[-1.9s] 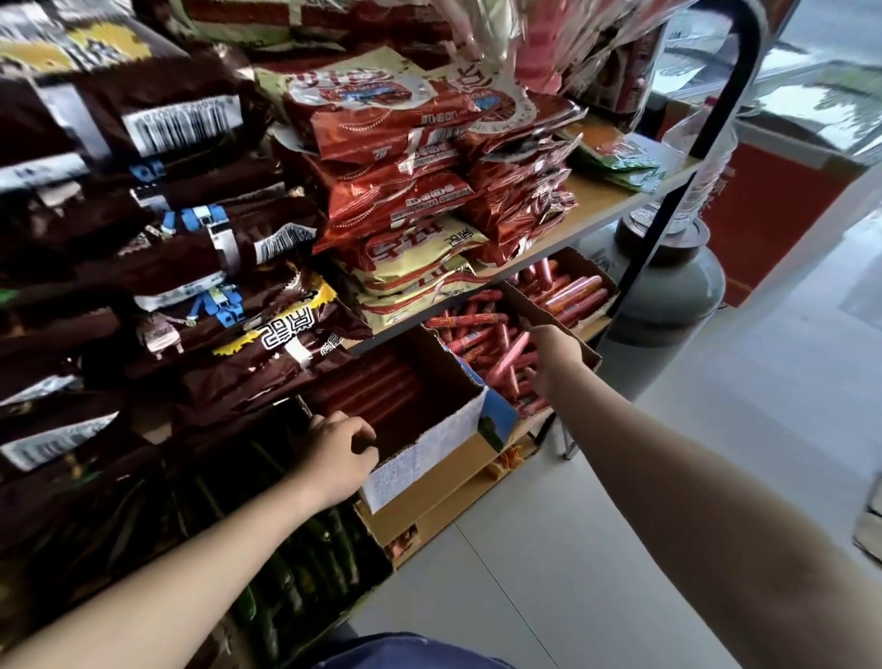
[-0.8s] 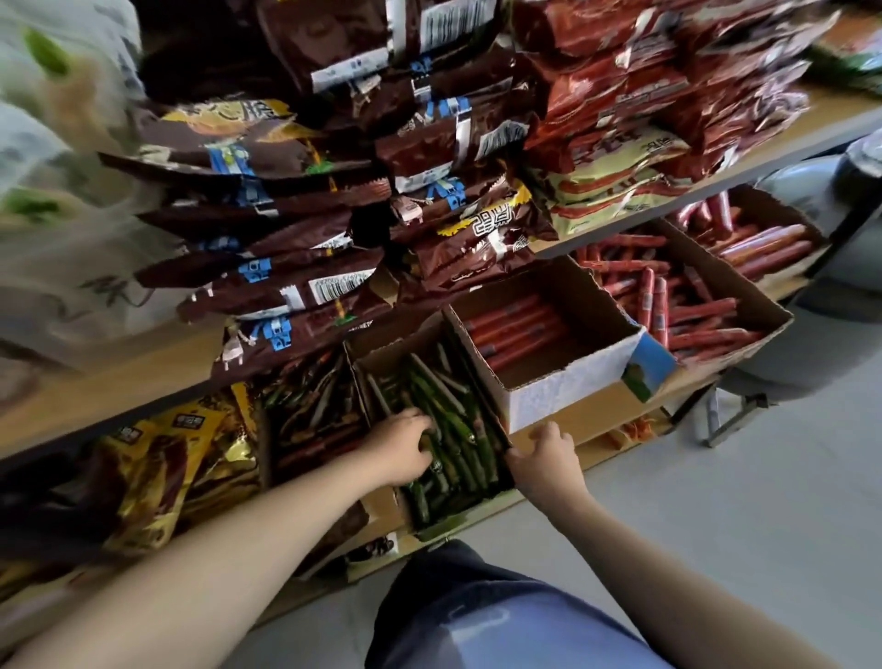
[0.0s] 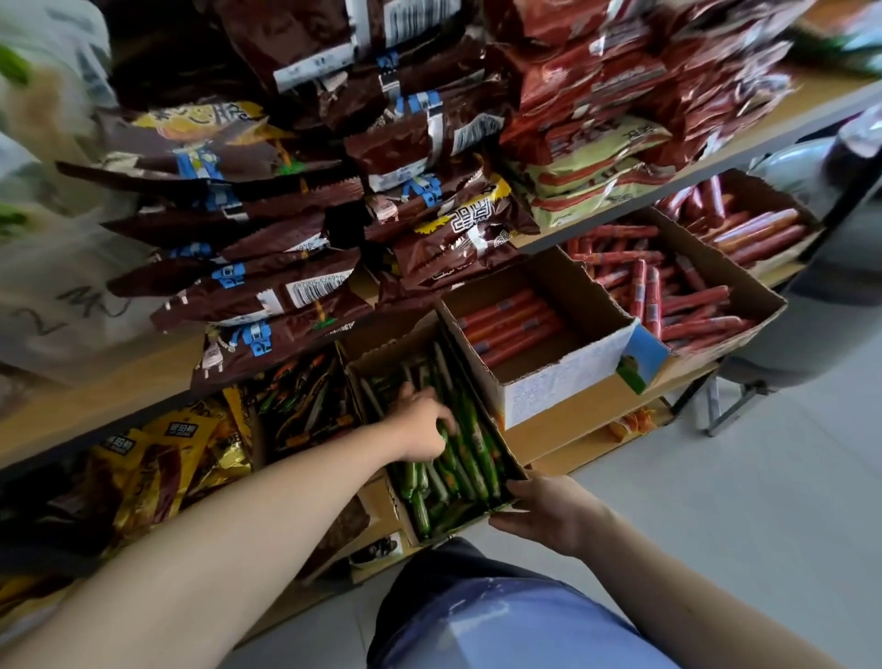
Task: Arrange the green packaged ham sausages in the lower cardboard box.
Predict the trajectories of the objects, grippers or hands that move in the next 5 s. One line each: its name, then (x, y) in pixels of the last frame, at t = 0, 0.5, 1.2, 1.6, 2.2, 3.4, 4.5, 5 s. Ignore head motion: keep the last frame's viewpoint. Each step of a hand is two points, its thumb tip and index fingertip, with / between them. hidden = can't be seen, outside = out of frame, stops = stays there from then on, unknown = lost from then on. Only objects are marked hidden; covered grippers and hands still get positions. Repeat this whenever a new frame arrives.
handful of green sausages: hidden hidden hidden hidden (421, 380) (465, 424) (468, 451) (468, 451)
left hand: (432, 438)/(452, 439) (463, 416)/(408, 391) (434, 389)/(412, 390) (425, 384)/(395, 383) (465, 386)/(442, 387) (478, 439)/(479, 417) (395, 389)/(411, 376) (454, 396)/(446, 407)
right hand: (504, 494)/(496, 490) (504, 492)/(497, 479) (492, 451)/(483, 469) (497, 441)/(493, 466) (498, 447)/(492, 468) (507, 439)/(486, 470) stops

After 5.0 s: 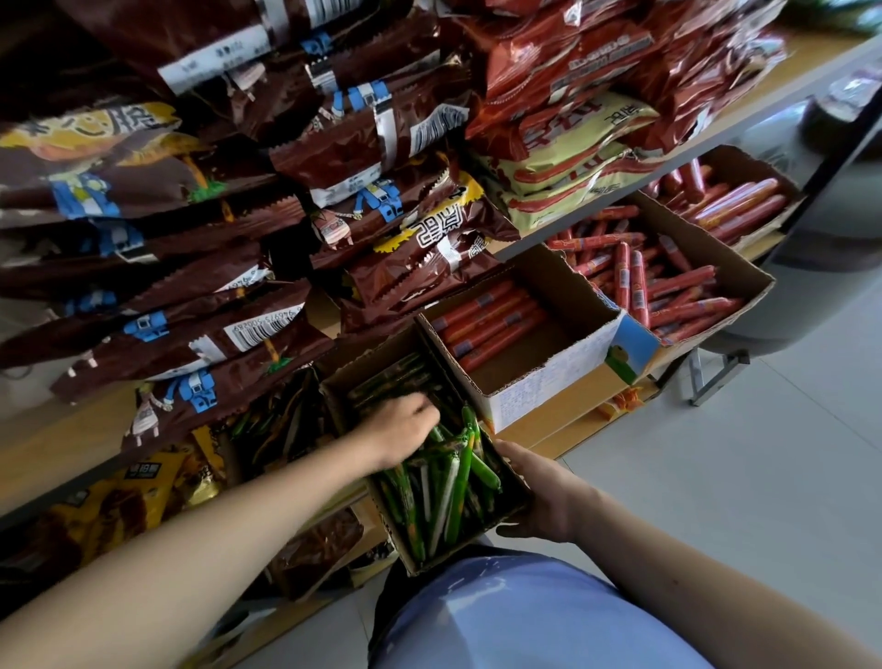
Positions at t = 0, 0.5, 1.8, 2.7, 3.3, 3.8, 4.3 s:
handful of green sausages: (459, 466) (454, 455) (378, 358) (399, 358) (407, 375) (393, 376) (393, 378)
left hand: (438, 409)/(431, 419) (475, 469)/(430, 429) (404, 355)/(393, 341) (391, 383)/(385, 355) (400, 390)/(392, 352) (349, 378)/(360, 373) (349, 382)/(360, 375)

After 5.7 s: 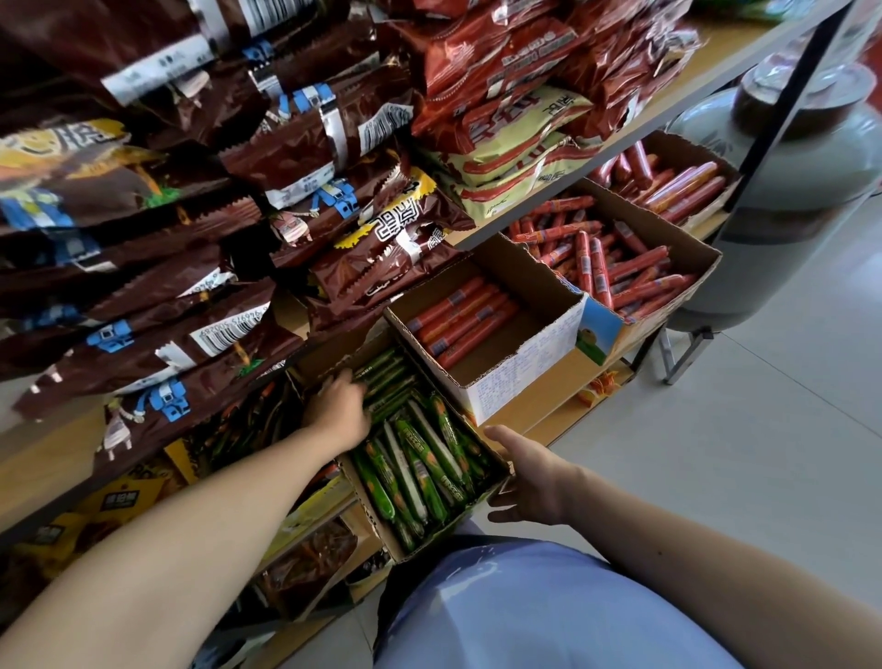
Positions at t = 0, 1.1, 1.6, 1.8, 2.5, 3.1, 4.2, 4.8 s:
handful of green sausages: (420, 448) (444, 447) (446, 447) (449, 452) (354, 370) (383, 390) stops
left hand: (367, 410)/(364, 387) (473, 414)/(452, 431) (469, 414)/(439, 425) (465, 416)/(440, 429) (380, 369)/(361, 363) (376, 406)/(358, 359) (386, 403)/(379, 376) (369, 394)/(380, 373)

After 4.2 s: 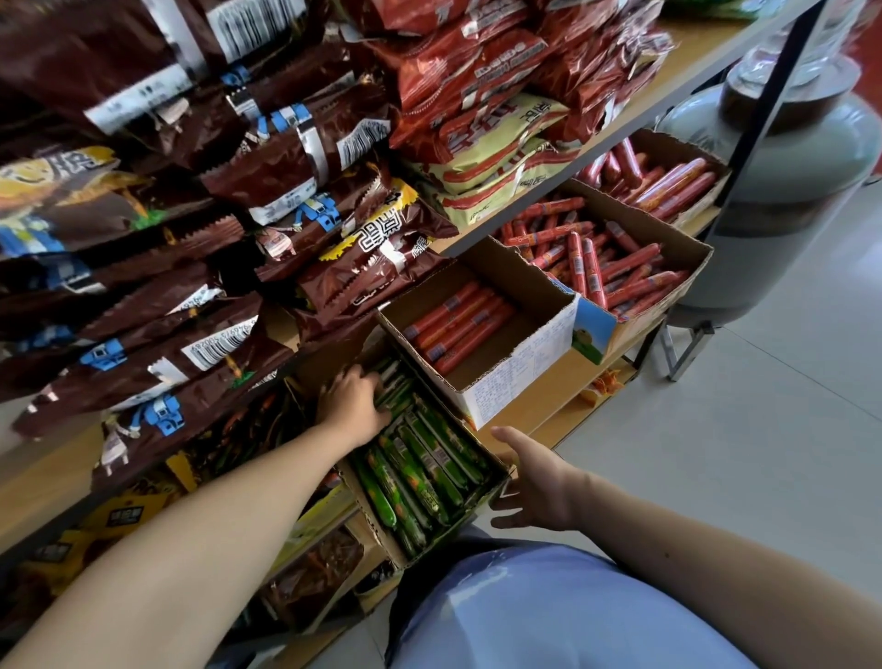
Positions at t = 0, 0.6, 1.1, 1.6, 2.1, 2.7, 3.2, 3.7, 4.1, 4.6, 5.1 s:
left hand: (385, 410)/(377, 383) (368, 401)/(379, 380) (346, 388)/(357, 376) (353, 439)/(362, 404) (343, 408)/(331, 381) (385, 425)/(361, 386) (365, 418)/(363, 369) (363, 402)/(364, 392) (361, 409)/(354, 389) (446, 433)/(426, 406) (447, 409)/(451, 399)

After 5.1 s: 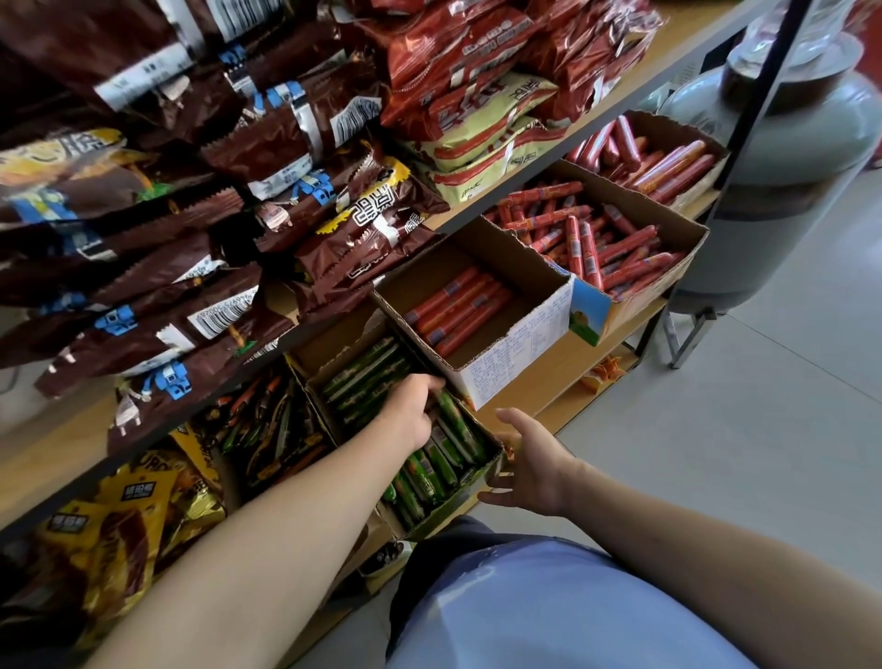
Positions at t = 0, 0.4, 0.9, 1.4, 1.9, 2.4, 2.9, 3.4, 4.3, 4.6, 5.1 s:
few green sausages: (433, 411) (372, 342) (376, 367) (371, 369) (363, 368) (363, 368) (363, 368) hidden hidden hidden hidden
left hand: (445, 388)/(449, 379) (376, 336)/(374, 317) (373, 404)/(377, 375) (339, 396)/(339, 387) (396, 460)/(409, 415) (412, 451)/(394, 413) (397, 413)/(388, 416) (383, 422)/(381, 406) (376, 384)/(401, 404) (387, 390)/(413, 411) (388, 394)/(405, 413)
right hand: (494, 417)/(474, 444) (496, 414)/(477, 442) (501, 416)/(479, 443) (501, 419)/(478, 445) (501, 418)/(479, 443) (491, 416)/(482, 442) (412, 413)/(415, 434) (401, 421)/(440, 412) (380, 423)/(431, 409) (395, 432)/(412, 419) (406, 446)/(427, 419)

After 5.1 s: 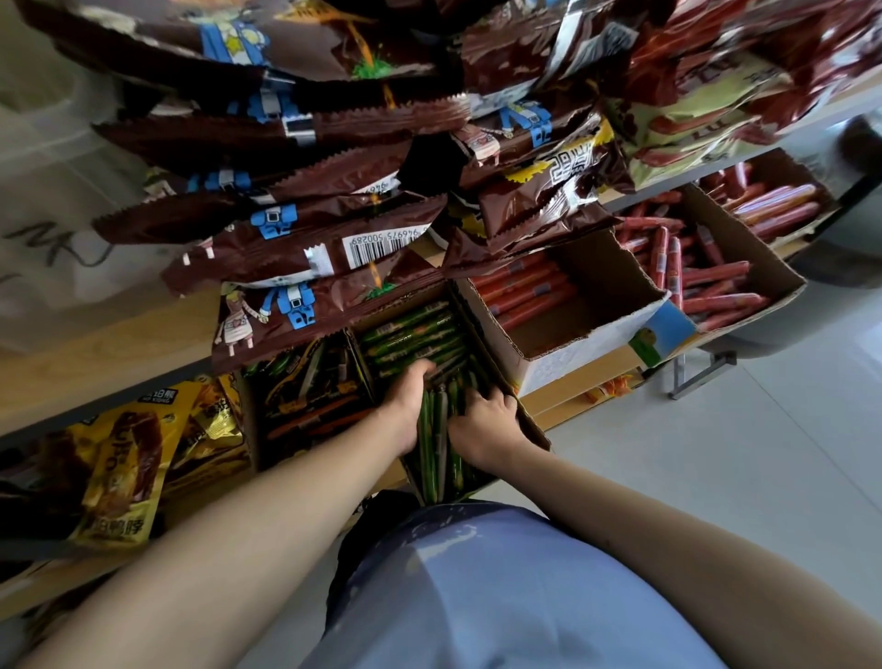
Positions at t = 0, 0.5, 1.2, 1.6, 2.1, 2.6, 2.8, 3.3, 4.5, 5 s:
large bundle of green sausages: (444, 436) (445, 437) (444, 436) (448, 434) (454, 425) (457, 426) (454, 423) (445, 395) (447, 401) (447, 406)
left hand: (440, 363)/(440, 384) (429, 358)/(436, 375) (426, 362)/(425, 378) (444, 373)/(446, 391) (439, 371)/(460, 388) (438, 409)/(459, 410) (421, 434)/(450, 425) (453, 353)/(450, 345) (470, 381)/(451, 344) (454, 394)/(461, 355)
right hand: (451, 422)/(471, 398) (447, 411)/(466, 380) (436, 418)/(474, 393) (453, 406)/(471, 412) (443, 417)/(451, 403) (433, 440)/(433, 413) (437, 446)/(435, 422) (436, 383)/(439, 375) (454, 405)/(446, 391) (453, 432)/(452, 430)

